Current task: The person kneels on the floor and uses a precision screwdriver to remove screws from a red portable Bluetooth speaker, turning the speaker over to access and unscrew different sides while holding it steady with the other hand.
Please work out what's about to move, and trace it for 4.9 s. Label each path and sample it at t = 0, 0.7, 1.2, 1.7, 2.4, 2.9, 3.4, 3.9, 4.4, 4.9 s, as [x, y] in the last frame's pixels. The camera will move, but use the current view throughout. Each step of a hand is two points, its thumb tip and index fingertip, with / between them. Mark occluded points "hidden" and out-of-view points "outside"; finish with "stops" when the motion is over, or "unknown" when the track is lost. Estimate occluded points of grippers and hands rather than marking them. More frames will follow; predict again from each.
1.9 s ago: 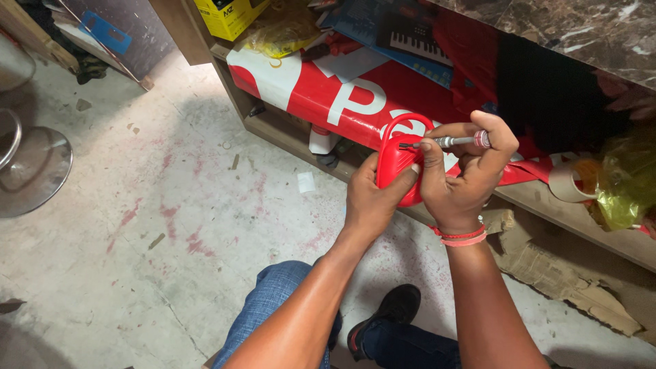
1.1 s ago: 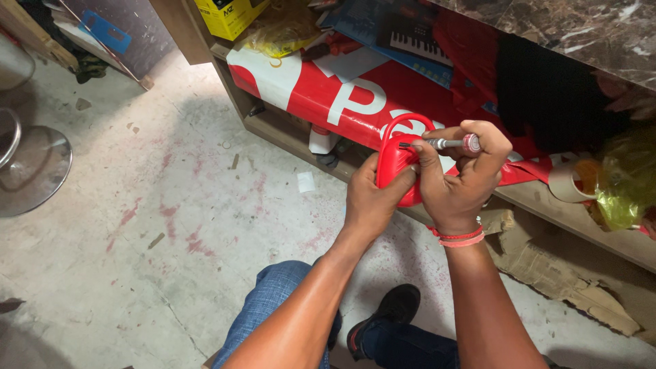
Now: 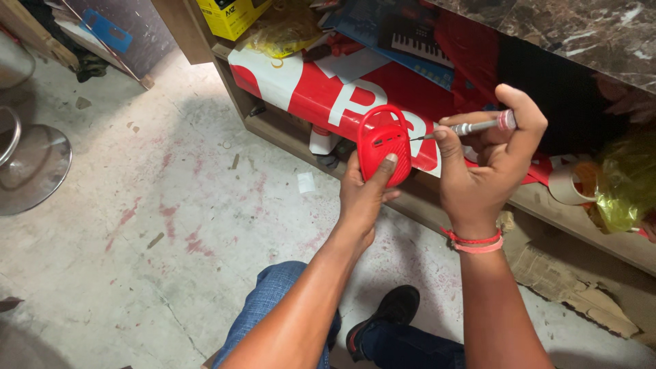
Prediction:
red portable speaker: [383, 152] [388, 153] [388, 153] [371, 163] [376, 170] [377, 167] stops
silver precision screwdriver with red cap: [466, 128] [442, 131] [456, 128] [460, 128] [438, 132] [440, 135] [464, 131] [463, 134] [455, 146] [442, 144]
left hand: [393, 158]/[385, 147] [391, 154]/[388, 141] [387, 153]/[386, 141] [336, 144]/[374, 144] [344, 144]/[394, 150] [331, 141]/[397, 145] [330, 139]/[403, 146] [329, 140]/[403, 143] [332, 141]/[401, 138] [338, 140]/[394, 136]
right hand: [436, 127]/[494, 103] [421, 132]/[460, 110] [438, 125]/[481, 105] [447, 122]/[491, 99] [419, 133]/[452, 101] [427, 130]/[463, 105] [449, 122]/[498, 104] [446, 126]/[492, 111] [426, 139]/[494, 133] [416, 142]/[474, 146]

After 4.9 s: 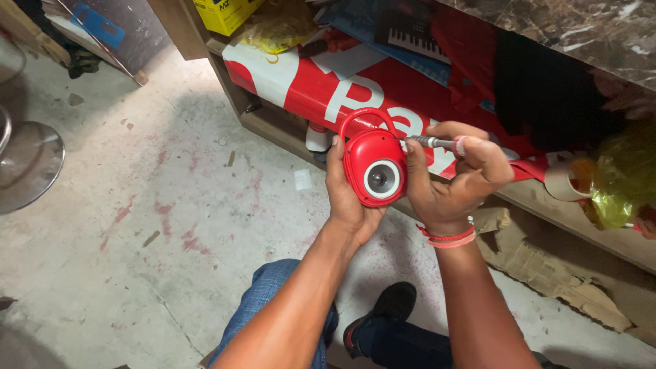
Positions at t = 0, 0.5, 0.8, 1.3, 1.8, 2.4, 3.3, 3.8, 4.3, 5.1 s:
red portable speaker: [374, 164] [373, 166] [371, 167] [376, 171] [376, 166] [377, 166] [374, 166] [379, 167] [360, 158] [358, 158]
silver precision screwdriver with red cap: [434, 142] [419, 133] [415, 137] [419, 139] [436, 130] [432, 140] [445, 134] [458, 134] [448, 146] [419, 165]
left hand: [331, 138]/[387, 134] [334, 137]/[388, 132] [335, 138]/[387, 135] [342, 139]/[391, 138] [336, 134]/[400, 150] [334, 136]/[394, 139] [332, 136]/[399, 148] [335, 136]/[403, 148] [311, 137]/[385, 138] [310, 139]/[378, 135]
right hand: [408, 140]/[465, 144] [401, 137]/[440, 122] [395, 141]/[435, 127] [403, 143]/[441, 128] [425, 132]/[465, 120] [416, 142]/[463, 138] [432, 137]/[482, 126] [434, 140]/[503, 122] [426, 151]/[487, 124] [398, 171]/[444, 154]

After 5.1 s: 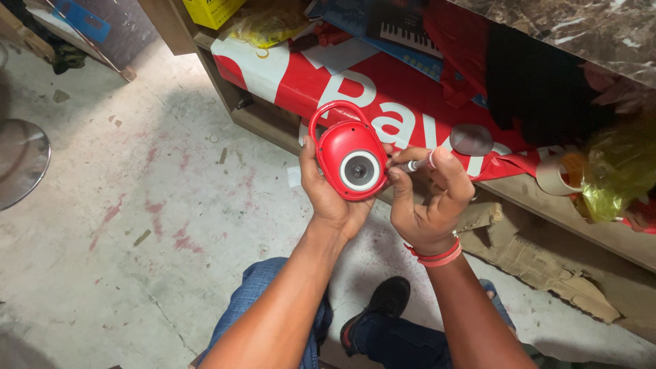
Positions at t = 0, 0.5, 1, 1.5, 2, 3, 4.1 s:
right hand: [391, 171]/[439, 154] [394, 169]/[444, 147] [398, 168]/[457, 149] [391, 171]/[437, 156] [390, 170]/[431, 158] [390, 170]/[434, 152] [387, 173]/[424, 160]

